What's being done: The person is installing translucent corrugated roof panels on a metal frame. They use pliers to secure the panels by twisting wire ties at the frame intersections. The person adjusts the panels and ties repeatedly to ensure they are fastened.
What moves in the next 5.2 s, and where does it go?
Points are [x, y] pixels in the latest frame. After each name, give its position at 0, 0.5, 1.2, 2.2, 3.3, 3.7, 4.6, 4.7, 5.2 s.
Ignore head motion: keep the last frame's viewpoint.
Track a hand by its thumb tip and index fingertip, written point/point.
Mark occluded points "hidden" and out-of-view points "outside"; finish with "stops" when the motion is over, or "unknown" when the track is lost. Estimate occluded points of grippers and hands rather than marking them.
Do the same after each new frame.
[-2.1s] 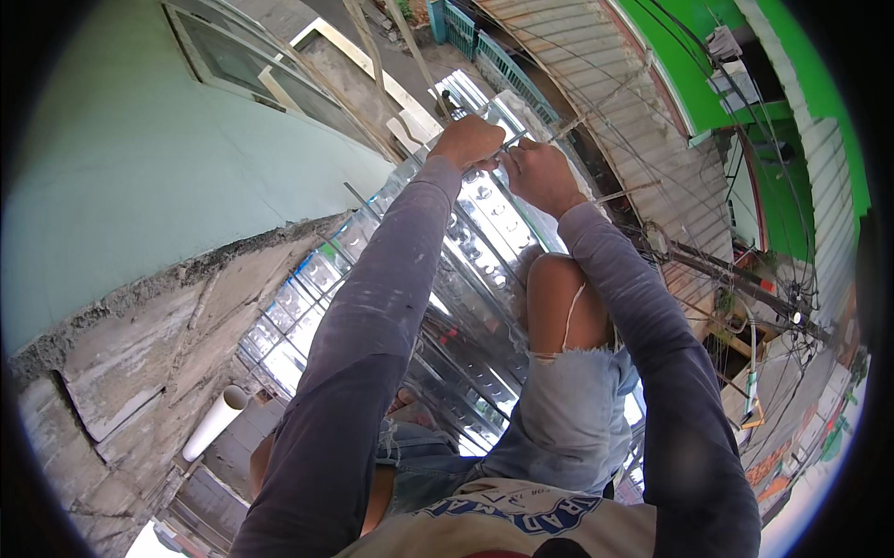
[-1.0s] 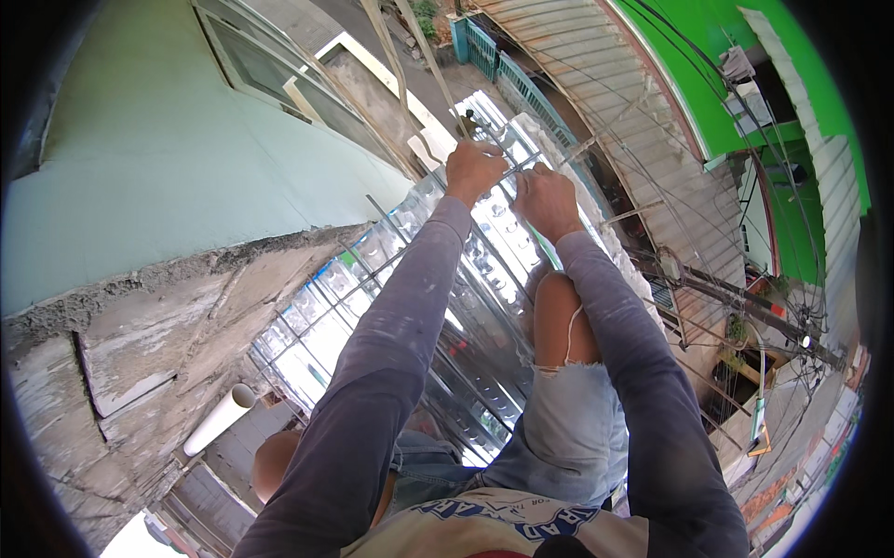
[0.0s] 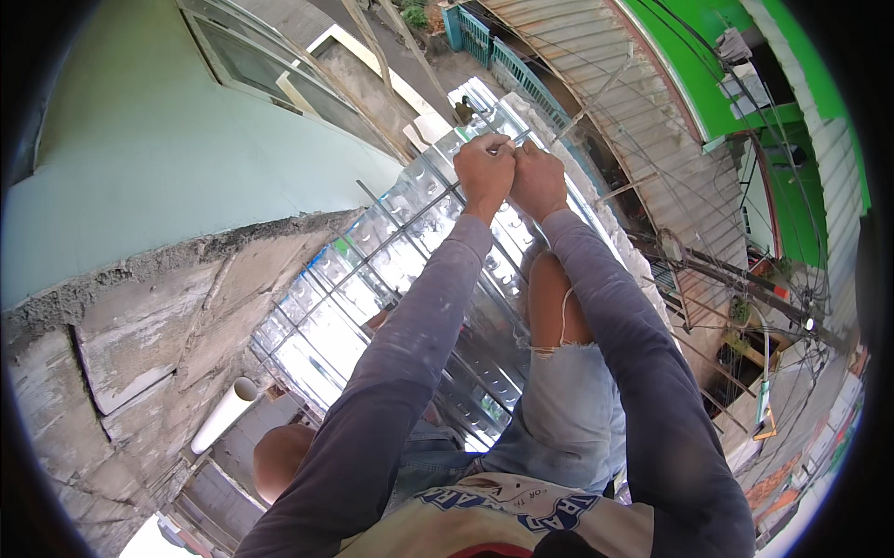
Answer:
red and black handled pliers: hidden hidden hidden [458, 311] [491, 252] [547, 197] [516, 122] [516, 121] [513, 130]
left hand: [506, 146]/[505, 142] [502, 162]/[501, 131] [513, 159]/[494, 124] [395, 198]/[407, 178] [461, 228]/[498, 229] [510, 225]/[536, 217] [505, 226]/[516, 207] stops
right hand: [507, 166]/[516, 165] [526, 146]/[539, 154] [535, 124]/[547, 133] [463, 332]/[468, 318] [486, 290]/[494, 302] [586, 227]/[604, 234] [553, 115]/[560, 99] [555, 116]/[563, 100] [556, 124]/[557, 111]

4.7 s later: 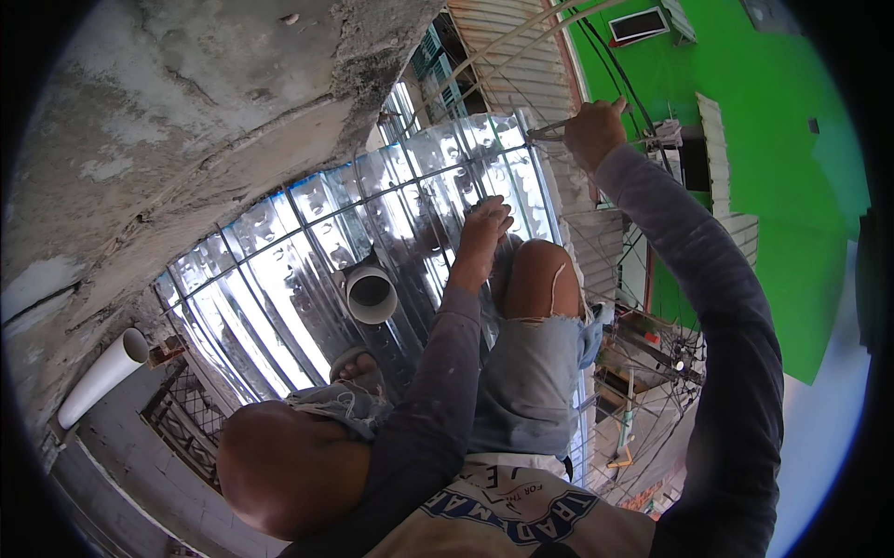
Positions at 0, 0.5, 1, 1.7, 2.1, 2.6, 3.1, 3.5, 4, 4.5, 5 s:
red and black handled pliers: [557, 131] [553, 137] [560, 164] [567, 143] [564, 142] [562, 143] [562, 174] [567, 151] [563, 151] [571, 153] [567, 136]
right hand: [579, 140]/[586, 132] [578, 146]/[580, 137] [581, 188]/[585, 178] [593, 175]/[603, 163] [579, 146]/[597, 151] [584, 153]/[588, 149] [575, 207]/[583, 204] [590, 166]/[589, 141] [575, 170]/[597, 177] [601, 176]/[604, 167] [592, 150]/[601, 136]

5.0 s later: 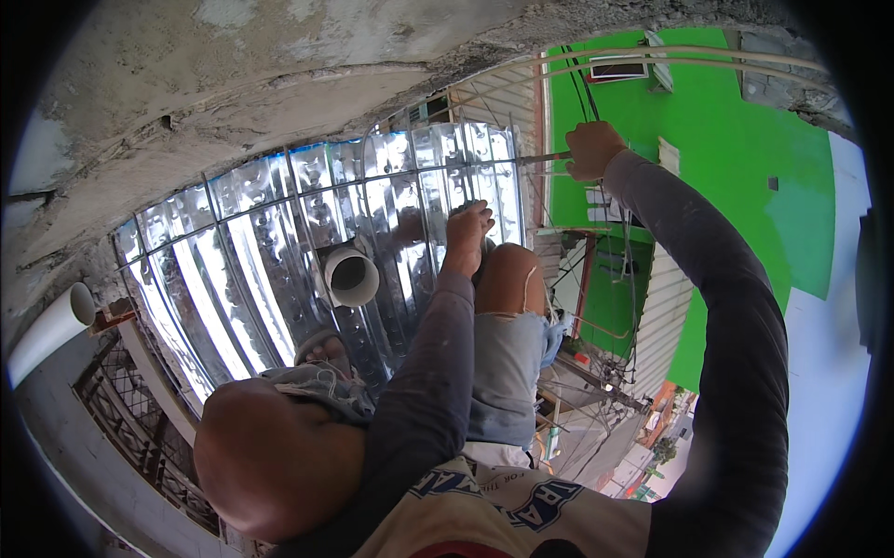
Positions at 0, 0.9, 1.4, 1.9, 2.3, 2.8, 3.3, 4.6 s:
red and black handled pliers: [553, 158] [553, 160] [553, 180] [553, 175] [552, 190] [516, 214] [566, 249] hidden
left hand: [481, 216]/[483, 200] [481, 210]/[486, 204] [482, 221]/[485, 202] [478, 218]/[482, 201] [479, 219]/[484, 203] [492, 190]/[506, 176] [500, 155]/[503, 163] [285, 269]/[300, 268]
right hand: [574, 174]/[583, 163] [584, 175]/[589, 168] [576, 199]/[581, 190] [566, 204]/[569, 200] [565, 205]/[568, 207] [535, 233]/[512, 250] [559, 297]/[534, 252] [313, 294]/[310, 281]

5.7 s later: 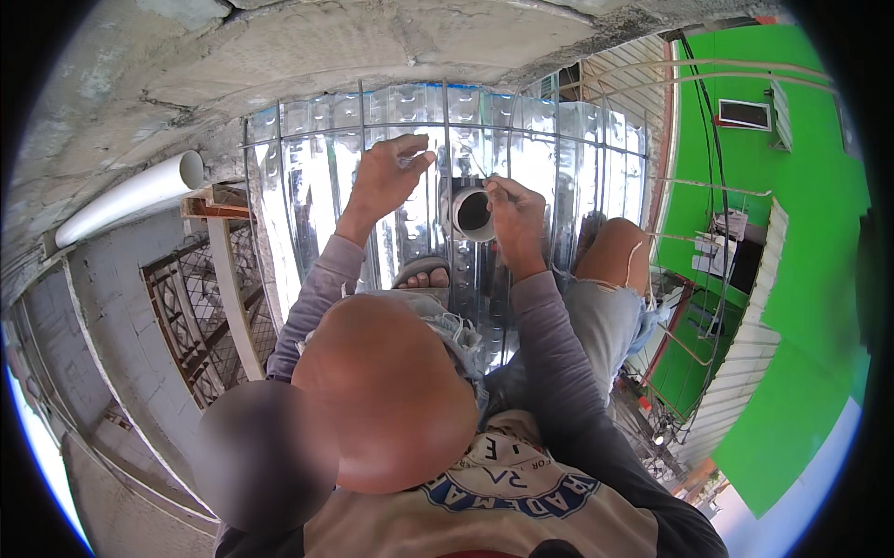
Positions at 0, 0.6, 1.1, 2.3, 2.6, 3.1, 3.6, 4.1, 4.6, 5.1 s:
thin wire tie: [479, 167] [456, 144] [450, 139] [448, 133] [447, 134] [454, 127] [453, 132] [447, 111] [443, 114] [451, 103]
left hand: [428, 155]/[423, 145] [390, 131]/[385, 121] [422, 108]/[416, 101] [404, 114]/[425, 100] [412, 115]/[421, 105] [447, 126]/[448, 110] [448, 124]/[445, 117] [447, 131]/[452, 120] [457, 133]/[451, 122] [456, 124]/[449, 118]
right hand: [489, 188]/[480, 189] [472, 154]/[464, 158] [462, 150]/[457, 148] [462, 145]/[454, 145] [461, 146]/[452, 146] [462, 147]/[456, 145] [467, 147]/[462, 153] [447, 104]/[450, 113] [446, 103]/[447, 112] [456, 100]/[463, 98]

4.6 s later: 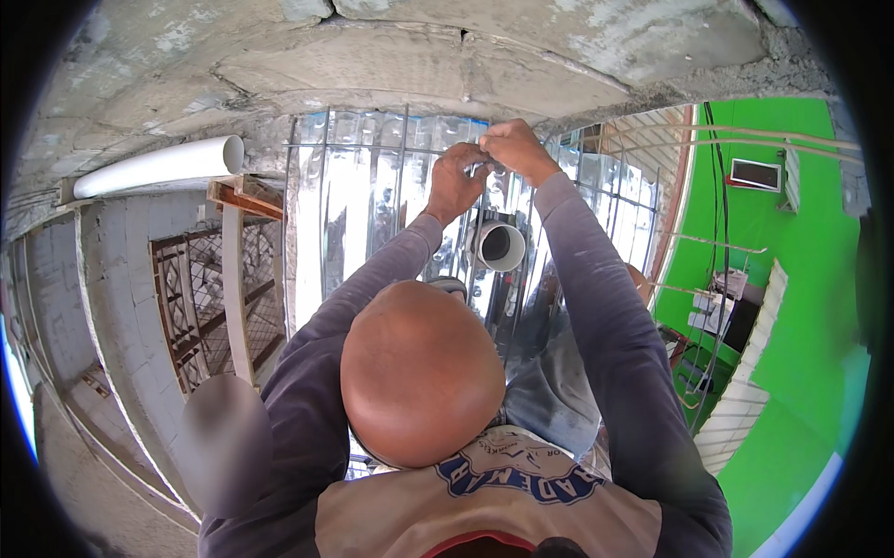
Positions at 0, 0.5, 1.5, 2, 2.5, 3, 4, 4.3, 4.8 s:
red and black handled pliers: hidden hidden [511, 300] [529, 271] [569, 248] [524, 205] [524, 159] [514, 158] [529, 169]
left hand: [492, 169]/[488, 157] [493, 160]/[487, 154] [489, 160]/[485, 151] [472, 178]/[474, 172] [548, 244]/[547, 223] [530, 223]/[534, 225] [505, 173]/[515, 183] [504, 170]/[512, 177] [527, 178]/[537, 196]
right hand: [486, 140]/[486, 148] [494, 138]/[500, 137] [533, 277]/[538, 294] [525, 285]/[529, 286] [563, 278]/[565, 282] [522, 247]/[527, 237] [570, 170]/[562, 162] [564, 161]/[552, 158] [555, 189]/[565, 180]

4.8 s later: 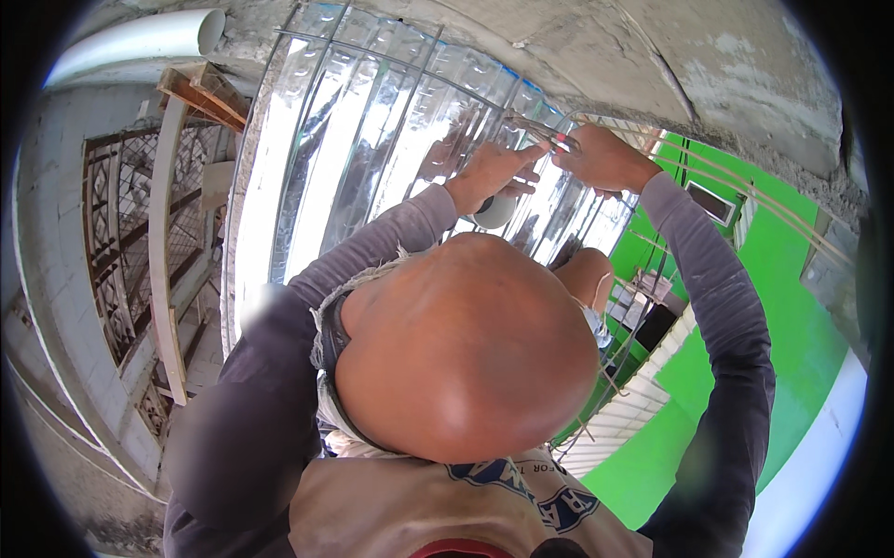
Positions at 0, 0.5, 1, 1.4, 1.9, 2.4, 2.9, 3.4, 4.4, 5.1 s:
red and black handled pliers: [546, 135] [549, 147] [551, 157] [559, 151] [560, 149] [560, 150] [560, 150] [550, 162] [541, 158] [535, 168]
left hand: [540, 144]/[536, 161] [561, 126]/[567, 141] [551, 113]/[568, 143] [556, 112]/[552, 132] [563, 111]/[572, 130] [566, 115]/[574, 136] [565, 116]/[586, 144] [563, 128]/[576, 150] [553, 136]/[566, 156] [524, 143]/[535, 161]
right hand: [564, 163]/[574, 157] [573, 192]/[581, 172] [547, 188]/[550, 191] [578, 185]/[588, 171] [578, 187]/[585, 177] [574, 192]/[570, 180] [567, 189]/[572, 168] [552, 190]/[549, 175] [537, 193]/[538, 192] [551, 182]/[545, 188]

